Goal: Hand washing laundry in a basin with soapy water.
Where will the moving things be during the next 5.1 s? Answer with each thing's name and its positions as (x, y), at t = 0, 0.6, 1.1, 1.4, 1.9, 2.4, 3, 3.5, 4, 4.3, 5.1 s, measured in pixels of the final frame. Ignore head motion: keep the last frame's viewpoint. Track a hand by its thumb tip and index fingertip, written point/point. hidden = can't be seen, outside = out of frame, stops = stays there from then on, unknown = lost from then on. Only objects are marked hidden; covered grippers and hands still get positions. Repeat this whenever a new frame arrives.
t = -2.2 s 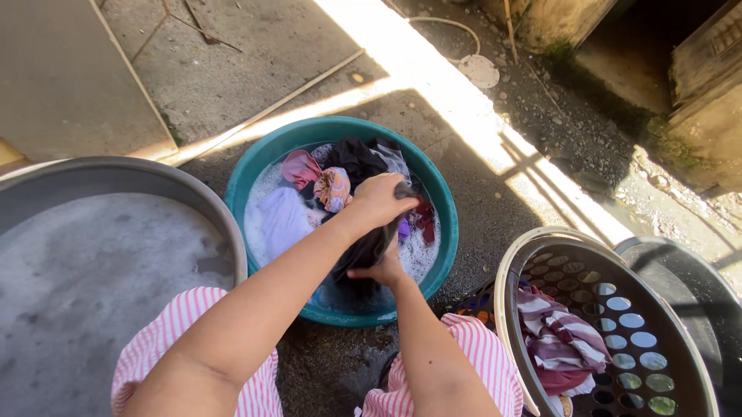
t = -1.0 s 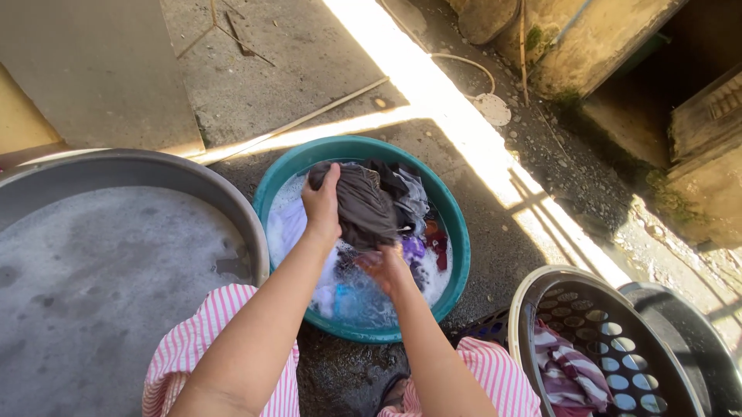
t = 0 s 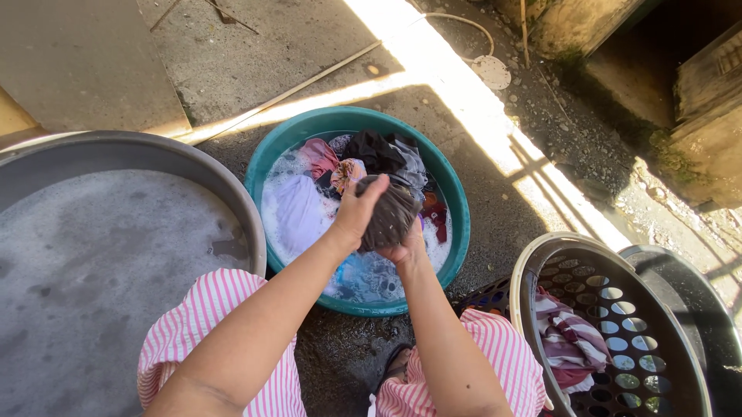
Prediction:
dark grey striped garment: (388, 213) (371, 221) (388, 220) (532, 227) (549, 287) stops
purple garment: (412, 212) (412, 212) (412, 212) (412, 212) (412, 212) (412, 212) (384, 238) (420, 192) (419, 209) (421, 214) (362, 177)
left hand: (389, 183)/(393, 187) (382, 197)/(391, 209) (384, 188)/(404, 201) (536, 180)/(534, 192) (399, 218)/(387, 218) (382, 237)/(389, 223) (367, 229)/(364, 231) (479, 89)/(474, 78) (319, 133)/(330, 130) (379, 191)/(392, 206) (377, 167)/(364, 159)
right hand: (404, 195)/(378, 194) (380, 214)/(391, 192) (430, 203)/(430, 209) (588, 224)/(571, 221) (406, 221)/(406, 216) (384, 261)/(384, 250) (384, 263)/(388, 250) (367, 240)/(426, 198) (472, 176)/(454, 168) (457, 191)/(436, 175) (395, 211)/(344, 229)

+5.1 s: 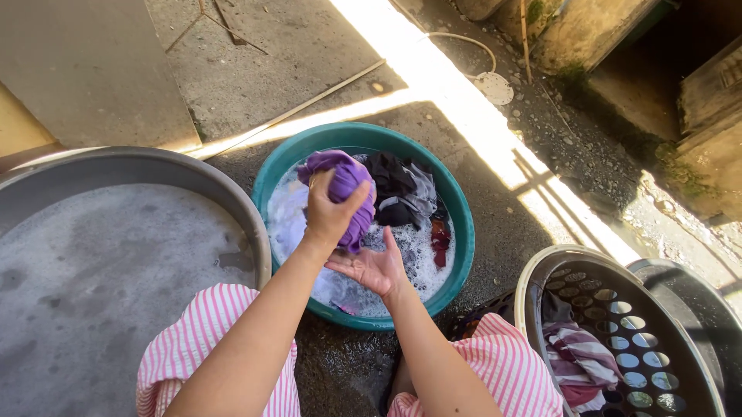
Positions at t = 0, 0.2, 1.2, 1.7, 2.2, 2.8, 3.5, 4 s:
purple garment: (347, 195) (372, 211) (383, 213) (368, 264) (368, 264) (487, 187) (549, 317) (549, 317)
left hand: (364, 184)/(352, 176) (391, 214)/(378, 199) (369, 177)/(393, 195) (391, 228)/(391, 223) (387, 251)/(379, 239) (487, 151)/(486, 147) (381, 221)/(376, 218) (337, 268)/(337, 267)
right hand: (388, 227)/(338, 246) (398, 217)/(348, 228) (378, 237)/(393, 182) (353, 311)/(327, 286) (332, 293)/(314, 284) (495, 246)/(496, 219) (404, 219)/(398, 211) (365, 283)/(366, 266)

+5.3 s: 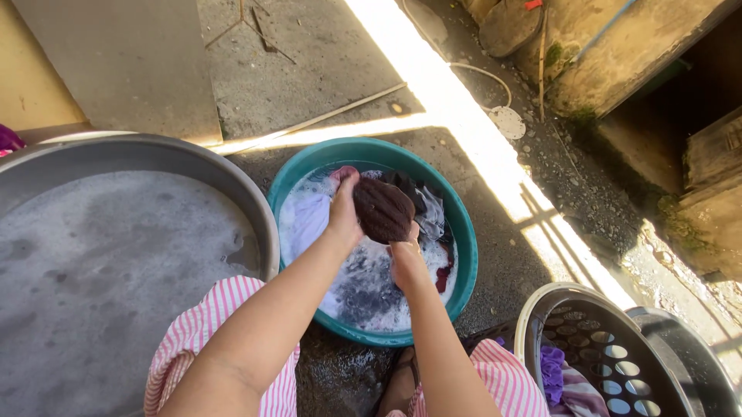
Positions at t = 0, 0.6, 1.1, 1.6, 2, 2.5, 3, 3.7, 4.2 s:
dark brown garment: (384, 210) (411, 234) (394, 222) (389, 252) (530, 266) (572, 354) stops
maroon garment: (444, 272) (444, 272) (444, 272) (444, 272) (444, 272) (444, 272) (444, 272) (417, 250) (407, 228)
left hand: (359, 175)/(372, 174) (420, 214)/(417, 210) (388, 199)/(391, 204) (402, 246)/(406, 253) (538, 229)/(543, 253) (413, 260)/(411, 241) (375, 297)/(392, 277) (439, 227)/(438, 225) (390, 193)/(405, 204)
right hand: (387, 221)/(393, 206) (422, 207)/(393, 205) (389, 210)/(400, 207) (382, 262)/(394, 245) (595, 275)/(584, 272) (432, 238)/(437, 232) (386, 304)/(392, 302) (389, 283)/(391, 269) (415, 231)/(404, 219)

